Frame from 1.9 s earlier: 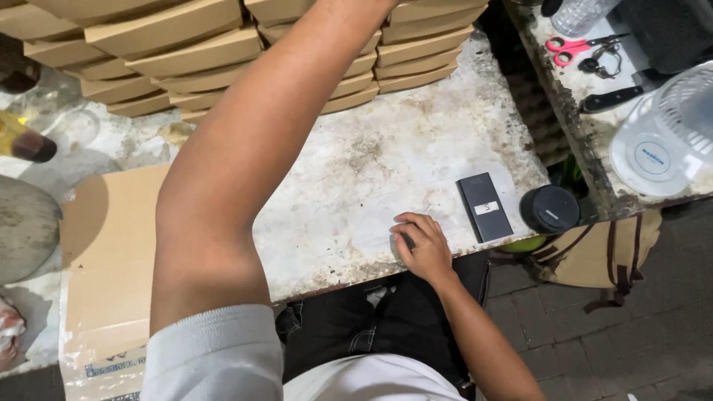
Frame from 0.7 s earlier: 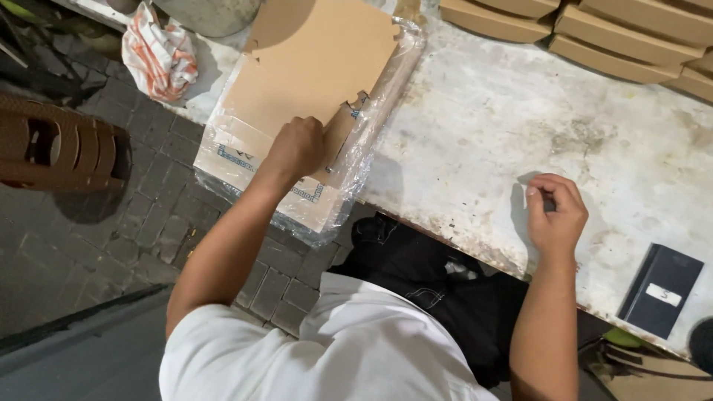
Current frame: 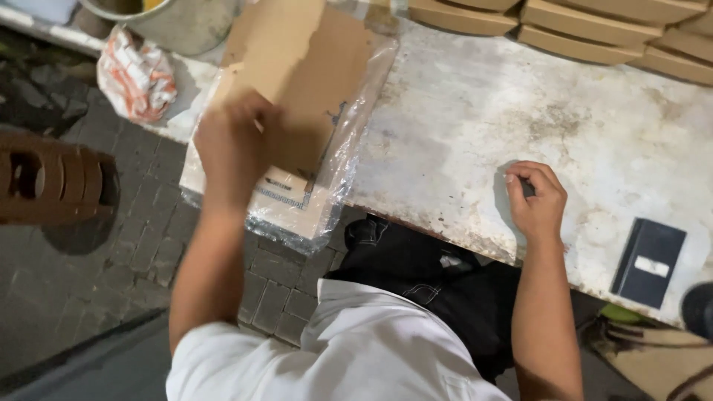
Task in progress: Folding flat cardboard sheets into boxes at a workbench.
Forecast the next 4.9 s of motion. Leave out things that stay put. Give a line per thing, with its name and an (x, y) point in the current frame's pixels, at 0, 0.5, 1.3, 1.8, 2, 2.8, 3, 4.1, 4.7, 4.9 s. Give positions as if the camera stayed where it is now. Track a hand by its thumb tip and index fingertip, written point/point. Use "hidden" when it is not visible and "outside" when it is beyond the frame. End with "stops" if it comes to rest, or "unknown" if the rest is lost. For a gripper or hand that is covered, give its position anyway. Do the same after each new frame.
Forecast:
brown die-cut cardboard box blank: (271, 61) (493, 158) (503, 170) (506, 161) (506, 160) (498, 177) (494, 173) (515, 165) (518, 160) (520, 159)
left hand: (289, 119)/(281, 120) (502, 256)/(497, 235) (427, 210)/(421, 189) (447, 208)/(451, 196) (444, 212)/(458, 189) (478, 273)/(488, 261) (432, 247)/(426, 224) (428, 213)/(421, 201) (446, 216)/(452, 212) (456, 225)/(471, 212)
right hand: (510, 168)/(509, 169) (528, 220)/(530, 210) (549, 252)/(570, 241) (527, 238)/(530, 223) (511, 241)/(528, 214) (523, 287)/(531, 282) (510, 283)/(521, 277) (525, 263)/(538, 264) (501, 250)/(510, 238) (495, 250)/(511, 235)

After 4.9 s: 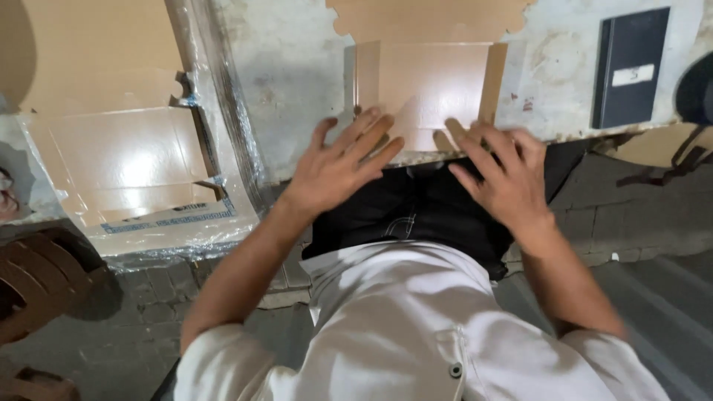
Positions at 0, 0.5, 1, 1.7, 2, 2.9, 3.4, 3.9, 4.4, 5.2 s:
brown die-cut cardboard box blank: (429, 39) (437, 42) (436, 37) (438, 29) (444, 29) (426, 64) (405, 82) (390, 109) (355, 111) (305, 118)
left hand: (393, 163)/(401, 143) (367, 154)/(361, 150) (396, 121)/(383, 122) (404, 107)/(374, 45) (373, 115)/(316, 53) (413, 177)/(414, 172) (406, 174)/(402, 181) (418, 187)/(426, 190) (417, 190)/(421, 192) (424, 201)/(424, 189)
right hand: (450, 163)/(459, 140) (460, 161)/(469, 137) (469, 121)/(479, 130) (444, 112)/(468, 59) (518, 124)/(552, 76) (429, 161)/(425, 145) (434, 173)/(445, 157) (439, 188)/(445, 188) (433, 189)/(439, 185) (432, 201)/(439, 200)

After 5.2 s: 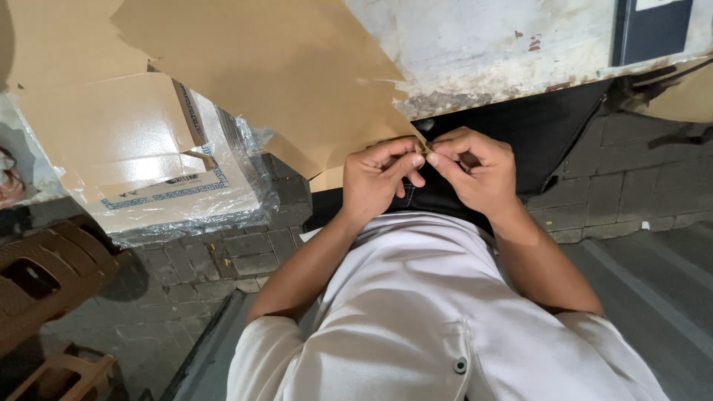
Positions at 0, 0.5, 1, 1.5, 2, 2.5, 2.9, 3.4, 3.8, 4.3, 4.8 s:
brown die-cut cardboard box blank: (284, 67) (265, 69) (282, 83) (364, 38) (367, 31) (402, 16) (415, 18) (419, 20) (430, 11) (417, 2) (409, 11)
left hand: (420, 155)/(420, 142) (414, 145)/(415, 156) (424, 132)/(405, 141) (374, 134)/(366, 127) (390, 131)/(371, 105) (390, 124)/(380, 113) (397, 122)/(387, 111) (394, 114)/(389, 105) (399, 111)/(395, 108) (403, 106)/(386, 112) (297, 86)/(296, 86)
right hand: (428, 153)/(434, 151) (419, 157)/(419, 142) (445, 130)/(452, 123) (512, 55)/(518, 25) (413, 124)/(420, 130) (416, 124)/(416, 111) (418, 121)/(416, 109) (415, 113)/(408, 105) (408, 111)/(404, 102) (405, 132)/(401, 90) (508, 122)/(533, 109)

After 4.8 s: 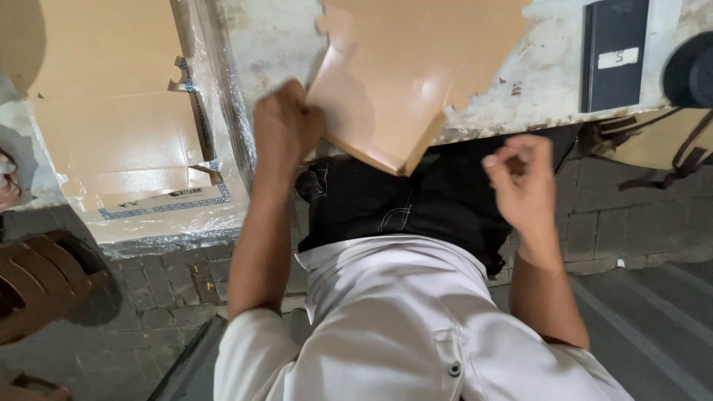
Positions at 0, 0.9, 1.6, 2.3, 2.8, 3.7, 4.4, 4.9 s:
brown die-cut cardboard box blank: (407, 56) (420, 41) (461, 74) (484, 74) (475, 90) (475, 87) (481, 136) (471, 168)
left hand: (304, 113)/(303, 113) (369, 107)/(379, 88) (408, 112)/(403, 107) (425, 145)/(432, 133) (406, 158)/(416, 145) (425, 109)/(411, 72) (447, 125)/(437, 110) (432, 163)/(454, 133)
right hand: (492, 154)/(514, 143) (445, 112)/(444, 107) (444, 118)/(431, 118) (464, 128)/(460, 128) (428, 142)/(435, 128) (418, 130)/(424, 117) (539, 125)/(564, 114) (510, 124)/(493, 126)

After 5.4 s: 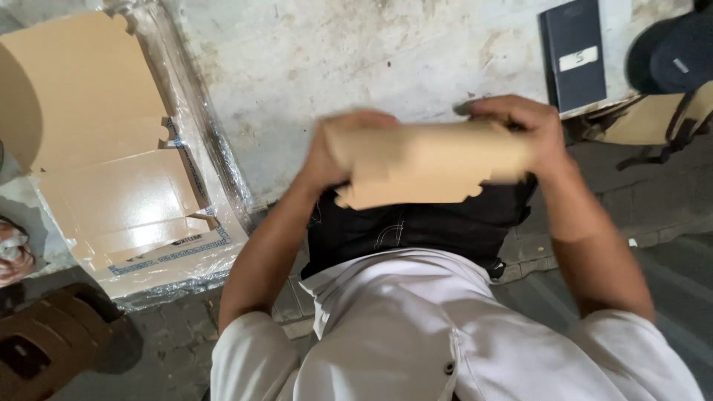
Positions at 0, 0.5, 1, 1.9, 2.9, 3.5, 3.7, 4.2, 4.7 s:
brown die-cut cardboard box blank: (423, 159) (365, 68) (367, 80) (364, 84) (344, 110) (329, 106) (326, 102) (323, 101) (301, 127)
left hand: (381, 151)/(382, 114) (433, 174)/(391, 113) (385, 148)/(392, 144) (391, 122)/(352, 97) (395, 138)/(394, 145) (396, 148)/(389, 146) (392, 144)/(389, 141) (387, 145)/(384, 150) (390, 137)/(382, 146)
right hand: (492, 125)/(473, 115) (437, 108)/(445, 103) (426, 108)/(435, 107) (417, 121)/(427, 122) (406, 131)/(419, 113) (402, 135)/(424, 126) (406, 133)/(417, 124) (403, 127)/(408, 120) (393, 111)/(398, 116)

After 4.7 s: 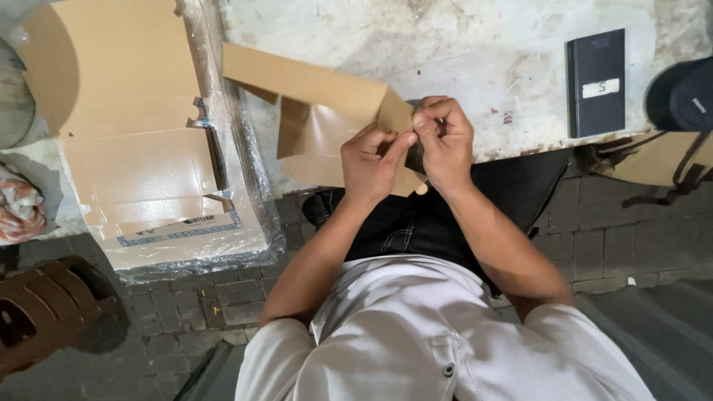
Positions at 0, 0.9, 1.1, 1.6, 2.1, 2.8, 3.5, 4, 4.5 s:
brown die-cut cardboard box blank: (329, 117) (422, 94) (424, 92) (396, 72) (477, 93) (483, 89) (487, 95) (478, 101) (497, 125)
left hand: (415, 135)/(404, 144) (360, 124)/(353, 95) (376, 133)/(369, 106) (351, 124)/(328, 100) (417, 154)/(415, 113) (409, 157)/(431, 142) (413, 175)/(415, 166) (419, 163)/(417, 103) (409, 157)/(418, 127)
right hand: (419, 111)/(423, 117) (451, 99)/(471, 85) (445, 108)/(472, 90) (477, 99)/(498, 100) (446, 132)/(453, 124) (471, 131)/(467, 134) (441, 152)/(453, 153) (434, 148)/(440, 132) (407, 167)/(413, 146)

